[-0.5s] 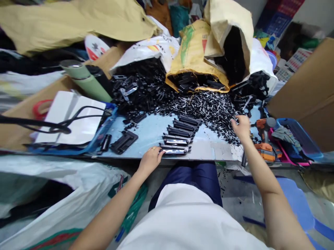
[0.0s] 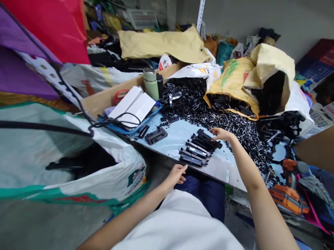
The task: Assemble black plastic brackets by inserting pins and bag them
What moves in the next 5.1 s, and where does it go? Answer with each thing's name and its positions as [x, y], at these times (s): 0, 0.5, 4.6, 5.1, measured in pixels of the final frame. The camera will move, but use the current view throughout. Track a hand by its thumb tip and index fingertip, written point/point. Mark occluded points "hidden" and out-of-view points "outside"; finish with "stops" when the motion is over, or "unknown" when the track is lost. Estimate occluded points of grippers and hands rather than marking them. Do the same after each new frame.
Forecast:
black hinged plastic bracket: [191, 161] [188, 170] hidden hidden
bunch of black plastic brackets: [200, 147] [192, 157] hidden hidden
left hand: [188, 164]/[185, 168] [185, 160]/[184, 159] unknown
right hand: [211, 140]/[208, 132] [193, 157]/[193, 147] [210, 172]/[214, 173] [211, 171]/[216, 179]

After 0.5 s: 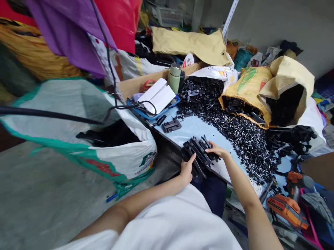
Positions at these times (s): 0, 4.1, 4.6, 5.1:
right hand: [203, 152]/[202, 144] [214, 170]/[216, 173] [215, 170]/[218, 178] [219, 170]/[221, 178]

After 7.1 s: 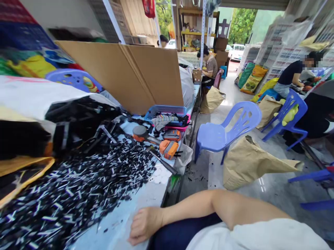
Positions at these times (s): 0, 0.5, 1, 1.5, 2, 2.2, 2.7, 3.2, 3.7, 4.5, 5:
flat black plastic bracket body: hidden hidden hidden outside outside outside outside outside [102, 243] outside outside
long black plastic bracket arm: hidden hidden hidden hidden hidden hidden hidden hidden hidden [83, 193] outside
right hand: [126, 245]/[139, 232] [107, 236]/[122, 226] outside outside outside outside outside [62, 162]/[60, 153] [96, 145]/[100, 140] [93, 178]/[99, 185] [139, 226]/[140, 219]

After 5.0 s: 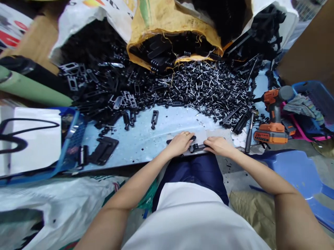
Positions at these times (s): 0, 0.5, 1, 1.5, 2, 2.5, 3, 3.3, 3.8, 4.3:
flat black plastic bracket body: [181, 140] [180, 142] [189, 137] [189, 137] [186, 138] [187, 137] [188, 136] [187, 138] [188, 137] [190, 137]
long black plastic bracket arm: [201, 147] [200, 143] [203, 139] [201, 140] [201, 140] [201, 140] [203, 140] [204, 140] [213, 138] [210, 137]
left hand: [191, 140]/[195, 134] [198, 150]/[194, 137] [199, 129]/[197, 122] [175, 114]/[178, 114] [163, 138]/[170, 140] [175, 136]/[176, 135] [175, 138]/[178, 134] [174, 139]/[172, 134] [179, 145]/[177, 148] [199, 143]/[195, 133]
right hand: [204, 150]/[206, 146] [201, 146]/[203, 143] [206, 141]/[207, 138] [199, 113]/[197, 112] [201, 130]/[202, 130] [199, 134]/[198, 136] [202, 141]/[198, 132] [199, 142]/[195, 132] [175, 143]/[171, 137] [202, 142]/[198, 134]

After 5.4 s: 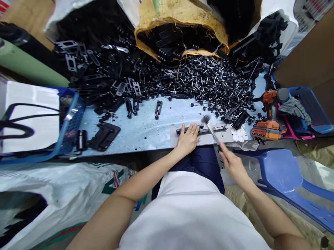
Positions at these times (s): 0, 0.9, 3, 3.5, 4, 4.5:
small hammer with black handle: [215, 137] [250, 129] stops
long black plastic bracket arm: [214, 129] [207, 131] hidden hidden hidden hidden
right hand: [223, 156]/[220, 142] [208, 133]/[214, 126] unknown

